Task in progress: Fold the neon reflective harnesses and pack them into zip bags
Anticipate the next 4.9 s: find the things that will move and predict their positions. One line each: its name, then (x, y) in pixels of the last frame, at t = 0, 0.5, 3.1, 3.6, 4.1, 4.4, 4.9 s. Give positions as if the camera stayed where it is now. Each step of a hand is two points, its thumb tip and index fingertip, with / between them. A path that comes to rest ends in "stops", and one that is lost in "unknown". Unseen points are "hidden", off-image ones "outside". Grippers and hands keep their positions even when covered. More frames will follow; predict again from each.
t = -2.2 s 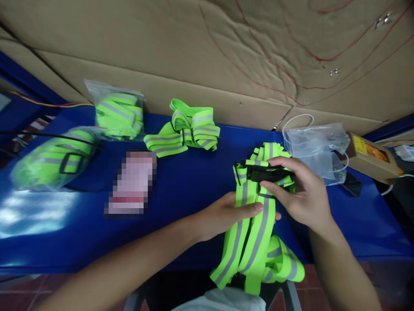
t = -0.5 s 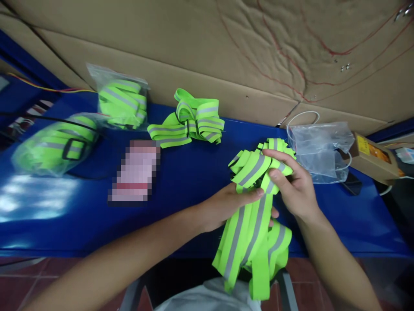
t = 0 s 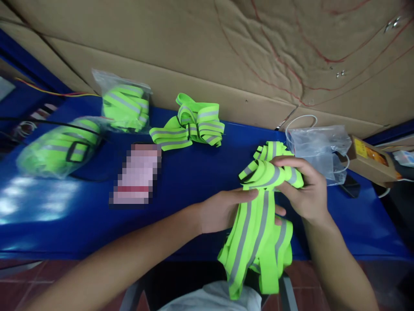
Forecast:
neon reflective harness with black buckle: (260, 216) (249, 216) (271, 218) (255, 214) (246, 207) (252, 209) (254, 201)
left hand: (260, 192)/(282, 206) (255, 180)/(255, 174) (273, 215)/(277, 202) (267, 215)/(278, 219) (260, 180)/(266, 182) (268, 198)/(266, 194) (272, 208)/(274, 206)
right hand: (270, 178)/(273, 164) (253, 206)/(250, 175) (298, 210)/(324, 189) (276, 200)/(270, 197) (268, 203)/(258, 183) (258, 194)/(255, 172) (255, 202)/(260, 170)

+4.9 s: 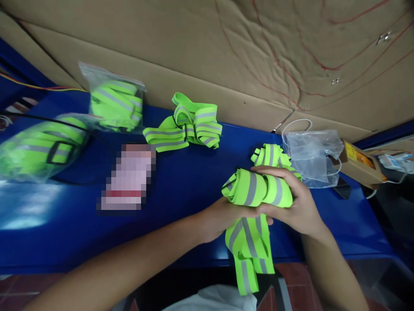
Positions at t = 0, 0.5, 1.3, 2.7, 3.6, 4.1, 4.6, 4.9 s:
neon reflective harness with black buckle: (254, 206) (252, 207) (254, 215) (264, 213) (262, 201) (254, 190) (252, 190) (244, 185)
left hand: (272, 213)/(273, 210) (266, 217)/(268, 216) (257, 189)/(264, 195) (274, 249)/(278, 222) (259, 204)/(259, 212) (255, 202)/(260, 190) (246, 168)/(257, 176) (243, 165)/(249, 169)
right hand: (255, 206)/(259, 174) (252, 196)/(261, 178) (265, 211)/(258, 193) (277, 200)/(258, 176) (270, 187)/(266, 164) (259, 196)/(256, 178) (258, 200)/(250, 172) (238, 212)/(245, 167)

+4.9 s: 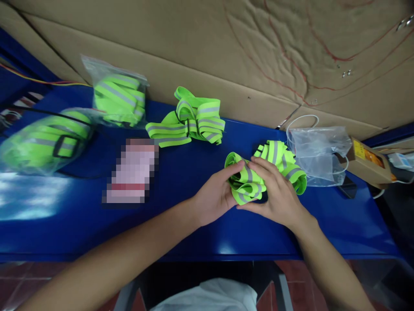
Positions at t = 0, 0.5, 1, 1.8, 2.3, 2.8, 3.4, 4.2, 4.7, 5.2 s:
neon reflective harness with black buckle: (246, 181) (270, 174) (253, 182) (246, 183) (249, 182) (249, 180) (244, 176) (235, 162) (206, 143) (224, 166)
clear plastic zip bag: (319, 153) (319, 153) (319, 153) (319, 153) (319, 153) (319, 153) (319, 153) (289, 150) (263, 147) (262, 142)
left hand: (246, 161)/(252, 165) (270, 186)/(260, 159) (269, 200)/(246, 159) (258, 188)/(245, 161) (269, 197)/(245, 157) (271, 198)/(263, 183) (262, 189)/(256, 171) (249, 182)/(242, 160) (214, 151)/(217, 139) (232, 183)/(234, 162)
right hand: (240, 209)/(247, 164) (259, 184)/(271, 167) (263, 177)/(253, 168) (261, 174)/(250, 160) (266, 177)/(255, 171) (268, 170)/(262, 166) (260, 169)/(253, 165) unknown

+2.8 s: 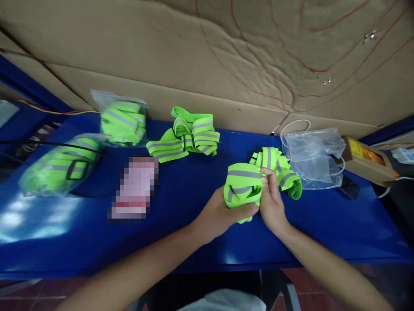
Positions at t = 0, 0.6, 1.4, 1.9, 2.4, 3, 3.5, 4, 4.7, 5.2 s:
neon reflective harness with black buckle: (243, 188) (238, 185) (227, 173) (199, 157) (218, 177) (231, 202) (229, 198) (240, 212) (224, 188) (230, 212)
clear plastic zip bag: (313, 155) (313, 155) (278, 156) (255, 156) (255, 149) (230, 157) (237, 156) (240, 165) (288, 150) (286, 156)
left hand: (263, 206)/(257, 190) (254, 197)/(250, 180) (239, 192)/(235, 170) (206, 165)/(210, 152) (226, 193)/(228, 173) (229, 218)/(238, 189) (231, 214)/(239, 191) (238, 232)/(247, 200) (223, 202)/(234, 185) (226, 216)/(233, 208)
right hand: (261, 178)/(256, 173) (254, 178)/(247, 174) unknown

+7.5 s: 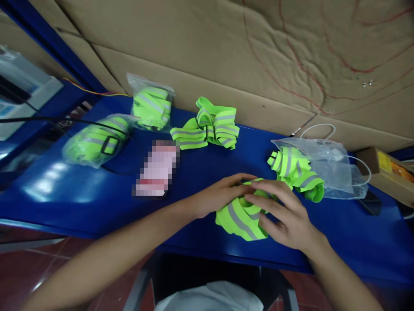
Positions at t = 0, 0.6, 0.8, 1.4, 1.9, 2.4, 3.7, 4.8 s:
neon reflective harness with black buckle: (242, 213) (250, 201) (252, 202) (242, 186) (254, 188) (258, 178) (253, 182) (243, 175)
left hand: (258, 189)/(261, 182) (248, 177)/(259, 193) (248, 172)/(262, 191) (242, 162)/(250, 171) (260, 212)/(252, 164) (249, 186)/(246, 157) (239, 162)/(239, 150) (247, 190)/(265, 176)
right hand: (259, 209)/(247, 196) (284, 215)/(284, 216) (290, 208)/(299, 205) (251, 209)/(244, 190) (278, 186)/(274, 186) unknown

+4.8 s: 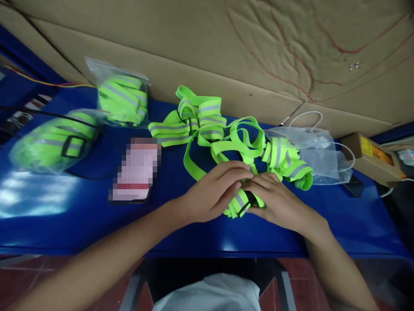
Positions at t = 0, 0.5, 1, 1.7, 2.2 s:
neon reflective harness with black buckle: (233, 168) (230, 172) (231, 167) (237, 179) (230, 179)
left hand: (237, 185)/(255, 169) (243, 184)/(248, 180) (237, 182)/(242, 167) (246, 196)/(245, 195) (249, 239)/(251, 223)
right hand: (247, 209)/(241, 193) (263, 231)/(253, 220) (233, 228)/(230, 198) (279, 239)/(282, 214) (263, 254)/(258, 223)

